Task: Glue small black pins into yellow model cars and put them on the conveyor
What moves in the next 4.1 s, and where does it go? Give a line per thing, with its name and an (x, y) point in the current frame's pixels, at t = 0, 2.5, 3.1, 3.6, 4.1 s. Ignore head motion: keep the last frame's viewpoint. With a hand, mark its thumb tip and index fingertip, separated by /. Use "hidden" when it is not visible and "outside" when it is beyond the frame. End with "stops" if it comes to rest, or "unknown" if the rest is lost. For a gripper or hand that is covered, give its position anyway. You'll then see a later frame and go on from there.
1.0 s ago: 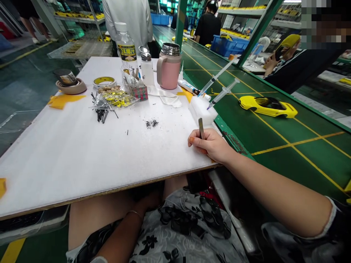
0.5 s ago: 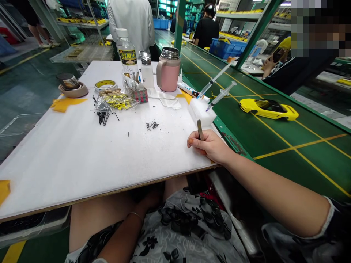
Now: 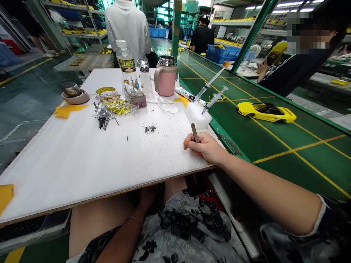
yellow model car: (266, 113) (195, 220) (114, 154) (124, 151) (124, 150)
glue syringe with purple tip: (215, 99) (215, 99) (215, 99) (207, 107) hidden
left hand: (161, 187)/(159, 184) outside/(183, 193) (113, 152)/(118, 149) (103, 158)/(108, 153) (98, 122)/(98, 126)
right hand: (182, 143)/(185, 149) (174, 195)/(178, 203) (216, 103)/(215, 106) (201, 112)/(200, 113) unknown

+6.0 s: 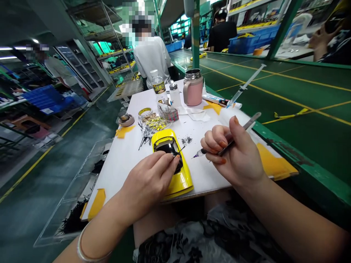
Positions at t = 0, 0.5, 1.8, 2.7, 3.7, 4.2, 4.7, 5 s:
metal tweezers: (240, 133) (235, 132) (186, 160) (213, 147) (223, 124) (221, 128) (218, 131) (217, 131)
glue syringe with purple tip: (215, 148) (209, 145) (170, 171) (191, 161) (203, 139) (204, 139) (202, 141) (201, 142)
thin black pin: (180, 150) (178, 143) (138, 130) (140, 130) (142, 132) stops
left hand: (167, 169)/(178, 156) (166, 166)/(176, 152) (145, 135)/(142, 133) (146, 136)/(143, 133) (146, 137)/(145, 134) (148, 137)/(146, 135) stops
right hand: (244, 107)/(228, 147) (229, 114)/(228, 147) (173, 154)/(172, 167) (199, 144)/(200, 152) (209, 122)/(213, 133) (213, 124)/(214, 134) (209, 126)/(210, 135) (208, 127)/(209, 136)

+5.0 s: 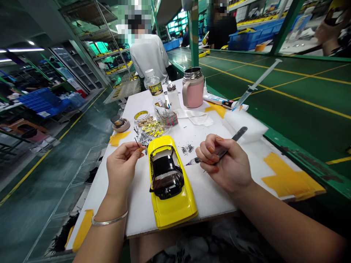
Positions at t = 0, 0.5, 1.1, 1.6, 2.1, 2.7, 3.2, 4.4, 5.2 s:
metal tweezers: (227, 146) (233, 143) (268, 81) (283, 241) (231, 260) (196, 204) (197, 214) (203, 204) (203, 169)
glue syringe with purple tip: (206, 157) (212, 152) (263, 108) stops
thin black pin: (137, 143) (135, 142) (133, 139) (148, 170) (178, 234) hidden hidden hidden hidden
left hand: (144, 148)/(141, 145) (142, 148)/(140, 146) (136, 145)/(135, 142) (173, 254)/(186, 253) (170, 240)/(177, 241) (143, 188)/(138, 177) (158, 190)/(147, 166) (159, 195)/(151, 164) (157, 187)/(145, 164)
right hand: (214, 140)/(217, 152) (227, 132)/(232, 144) (271, 76)/(264, 91) (218, 218)/(214, 218) (190, 224)/(184, 238) (180, 189)/(179, 194) (184, 188)/(178, 192) (189, 189)/(180, 192) unknown

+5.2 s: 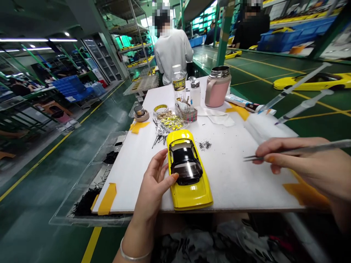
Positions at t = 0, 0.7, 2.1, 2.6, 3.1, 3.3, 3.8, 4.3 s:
metal tweezers: (224, 163) (226, 140) (224, 139) (223, 139) (224, 140) (224, 141) (223, 141) (226, 139)
left hand: (178, 172)/(167, 151) (173, 172)/(165, 157) (173, 173)/(167, 160) stops

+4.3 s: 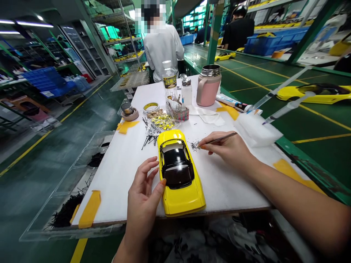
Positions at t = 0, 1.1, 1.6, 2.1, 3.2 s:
metal tweezers: (218, 140) (207, 146) (225, 140) (201, 174) (203, 174)
right hand: (201, 146)/(199, 146) (198, 158)/(194, 161) (209, 151)/(202, 153) (207, 173)/(194, 160) (209, 173)/(196, 159)

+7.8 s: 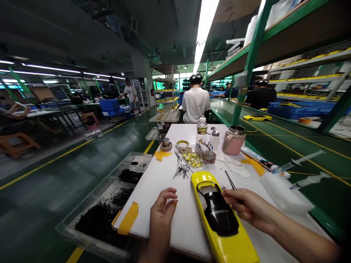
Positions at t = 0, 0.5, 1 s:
yellow model car: (220, 218) (217, 211) (217, 211)
left hand: (174, 196)/(175, 196) (183, 172)/(179, 170) (172, 173)/(172, 175)

